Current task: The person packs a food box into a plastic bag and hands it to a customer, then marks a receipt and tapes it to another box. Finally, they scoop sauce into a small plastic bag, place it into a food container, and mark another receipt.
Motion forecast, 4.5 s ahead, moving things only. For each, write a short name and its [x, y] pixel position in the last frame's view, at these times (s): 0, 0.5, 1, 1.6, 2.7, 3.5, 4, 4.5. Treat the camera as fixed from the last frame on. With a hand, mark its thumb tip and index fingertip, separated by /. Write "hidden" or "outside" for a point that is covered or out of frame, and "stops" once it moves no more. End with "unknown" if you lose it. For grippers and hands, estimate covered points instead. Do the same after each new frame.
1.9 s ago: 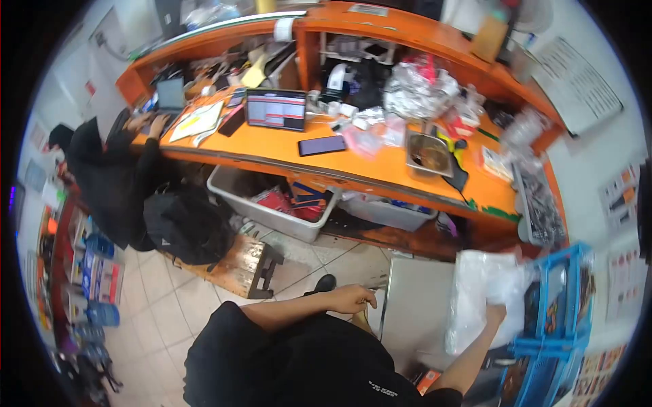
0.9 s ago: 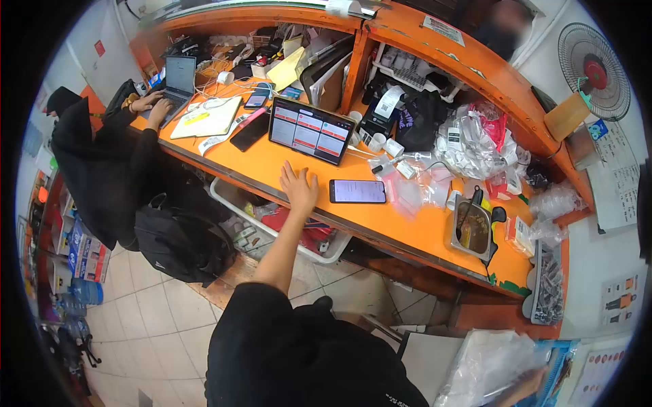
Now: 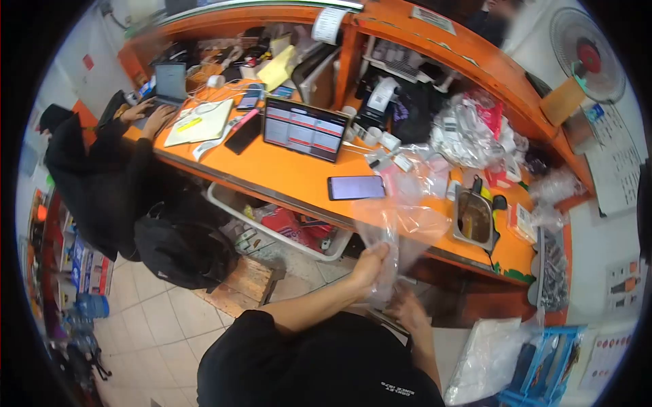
large clear plastic carrier bag: [395, 239] [385, 246] [431, 262] [406, 275] [439, 340] [456, 406] outside [440, 400]
left hand: [385, 242]/[393, 245] [403, 268]/[407, 257] [410, 280]/[424, 273] [327, 179]/[309, 163] [445, 335]/[435, 340] [476, 361]/[475, 365] [479, 384]/[475, 370] [451, 382]/[445, 374]
right hand: [405, 293]/[397, 280] [426, 277]/[425, 262] [461, 307]/[442, 286] [420, 283]/[420, 281] [450, 330]/[446, 334] outside outside outside/[446, 405]

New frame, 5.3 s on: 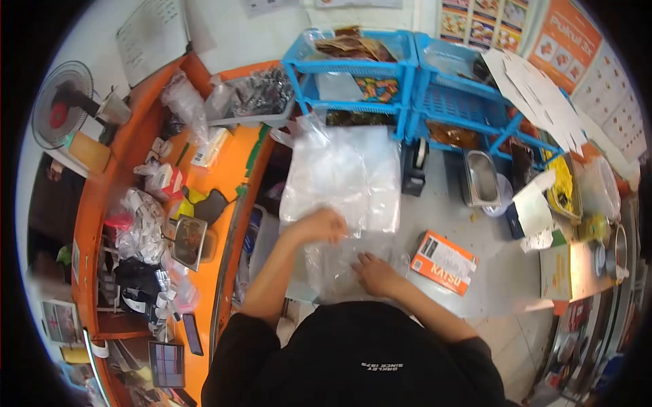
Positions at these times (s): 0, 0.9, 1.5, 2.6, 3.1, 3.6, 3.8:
large clear plastic carrier bag: [346, 259] [354, 266] [348, 260] [356, 283] [285, 330] [282, 331] [310, 310]
orange Katsu food box: [443, 263] [427, 234] [344, 272] [364, 278] [293, 340] [293, 340] [330, 298]
left hand: [345, 234]/[341, 235] [330, 288]/[334, 273] [321, 239]/[319, 238] [358, 273]/[352, 262] [247, 301]/[227, 266] [291, 334]/[259, 269] [339, 296]/[347, 257]
right hand: [360, 282]/[355, 264] [432, 267]/[447, 206] [358, 289]/[344, 249] [424, 250]/[425, 240] [437, 241]/[440, 209] [282, 305]/[284, 303] [256, 332]/[258, 328]

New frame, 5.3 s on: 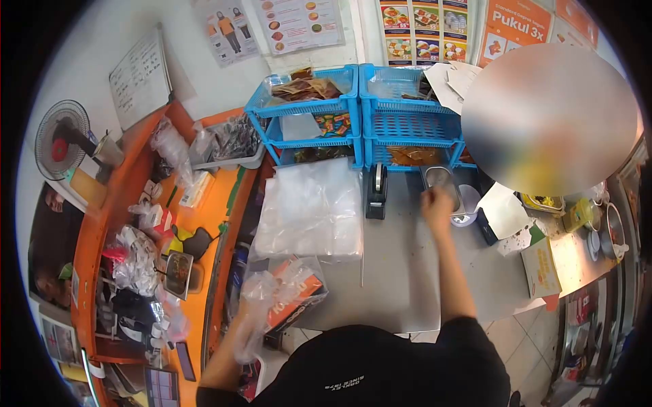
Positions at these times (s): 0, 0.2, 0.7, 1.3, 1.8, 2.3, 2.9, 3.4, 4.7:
large clear plastic carrier bag: [275, 300] [306, 308] [309, 306] [298, 315] [300, 316] [280, 292] [282, 300] [288, 302] [82, 247]
orange Katsu food box: [295, 295] [308, 290] [318, 294] [303, 297] [288, 296] [304, 300] [316, 293] [318, 293] [82, 263]
left hand: [258, 285]/[254, 288] [294, 292]/[299, 291] [310, 295]/[312, 284] [302, 300]/[300, 289] [301, 294]/[297, 281] [302, 289]/[308, 288] [305, 297]/[309, 294] [307, 299]/[310, 296] [82, 241]/[76, 238]
right hand: [425, 190]/[427, 191] [437, 185]/[440, 185] [435, 183]/[446, 185] [327, 245]/[330, 244] [314, 278]/[314, 277] [313, 297]/[306, 289] [311, 292]/[310, 293] [312, 293]/[315, 293] [197, 275]/[199, 275]

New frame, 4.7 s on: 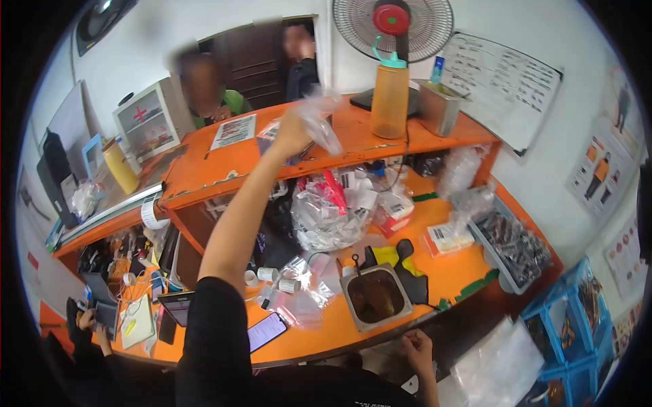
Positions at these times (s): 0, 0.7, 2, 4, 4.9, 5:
large clear plastic carrier bag: [306, 127] [314, 105] [315, 68] hidden hidden hidden
orange Katsu food box: [285, 140] [291, 110] [318, 80] hidden hidden hidden
left hand: [316, 126]/[310, 111] [311, 110]/[308, 94] [341, 107]/[343, 102] [264, 173]/[256, 163] unknown
right hand: [404, 336]/[404, 336] [437, 272]/[437, 276] [447, 233]/[457, 225] [382, 401]/[389, 398] unknown

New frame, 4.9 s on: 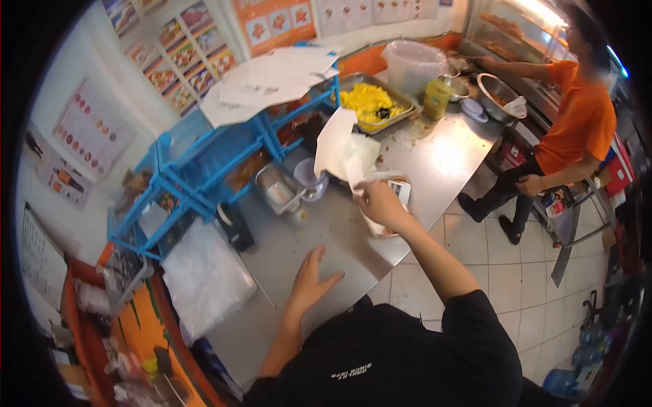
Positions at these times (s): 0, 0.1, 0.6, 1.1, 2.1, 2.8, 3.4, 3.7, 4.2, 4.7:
lidded paper box of rice and chicken: [383, 207] [366, 219] [360, 209] stops
white paper receipt: [399, 192] [399, 192] [338, 240] [267, 323] [299, 274] [299, 274] [294, 270] [295, 270] [289, 269] [299, 275]
thin silver pen: [265, 292] [265, 292] [265, 292] [265, 292] [326, 247] [325, 271] [336, 272] [332, 275] [301, 271] hidden
left hand: [339, 271]/[323, 246] [334, 262]/[314, 237] [295, 255]/[294, 249] [248, 317]/[239, 316] [311, 283]/[280, 265] [311, 285]/[279, 265] [314, 286]/[290, 267] [315, 285]/[292, 267] [314, 286]/[276, 270] [226, 324]/[222, 324]
right hand: [366, 196]/[365, 190] [369, 179]/[367, 174] [340, 232]/[344, 219] [274, 299]/[269, 301] [307, 247]/[311, 259] [303, 277]/[309, 276] [313, 268]/[316, 265] [312, 273]/[314, 269] [299, 274]/[303, 267] [286, 277]/[284, 267]

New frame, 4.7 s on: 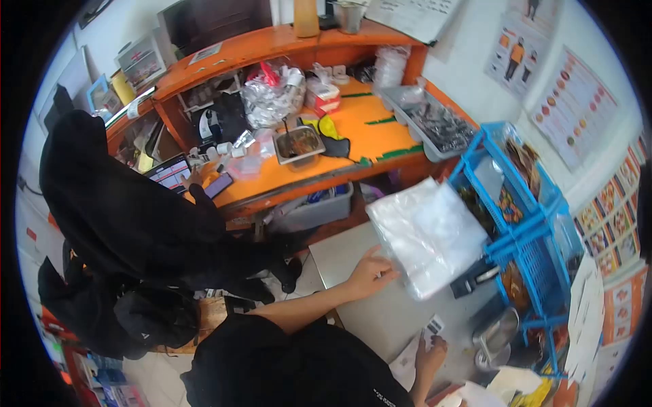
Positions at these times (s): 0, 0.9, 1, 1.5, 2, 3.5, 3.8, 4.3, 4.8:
white paper receipt: [420, 349] [326, 217] [323, 214] [325, 214] hidden [409, 373] stops
steel pan of sauce with spoon: [298, 144] [298, 144] [298, 144] [298, 144] [292, 145] [436, 332] stops
small clear zip bag: hidden hidden hidden [260, 126] [237, 118] [438, 331] [429, 357] [427, 354] [428, 346]
left hand: [394, 274]/[394, 268] [264, 133]/[256, 130] [253, 131]/[247, 131] [273, 122]/[273, 117] [245, 122]/[244, 127] [442, 333]/[441, 330] [430, 357]/[423, 353] [417, 361]/[414, 355] [420, 358]/[438, 337]
right hand: [422, 337]/[431, 336] [337, 214]/[339, 215] [331, 205]/[333, 206] [318, 211]/[322, 211] [313, 147]/[314, 152] [434, 347]/[430, 348] [425, 357]/[421, 361] [418, 362]/[415, 367] [438, 353]/[447, 350]

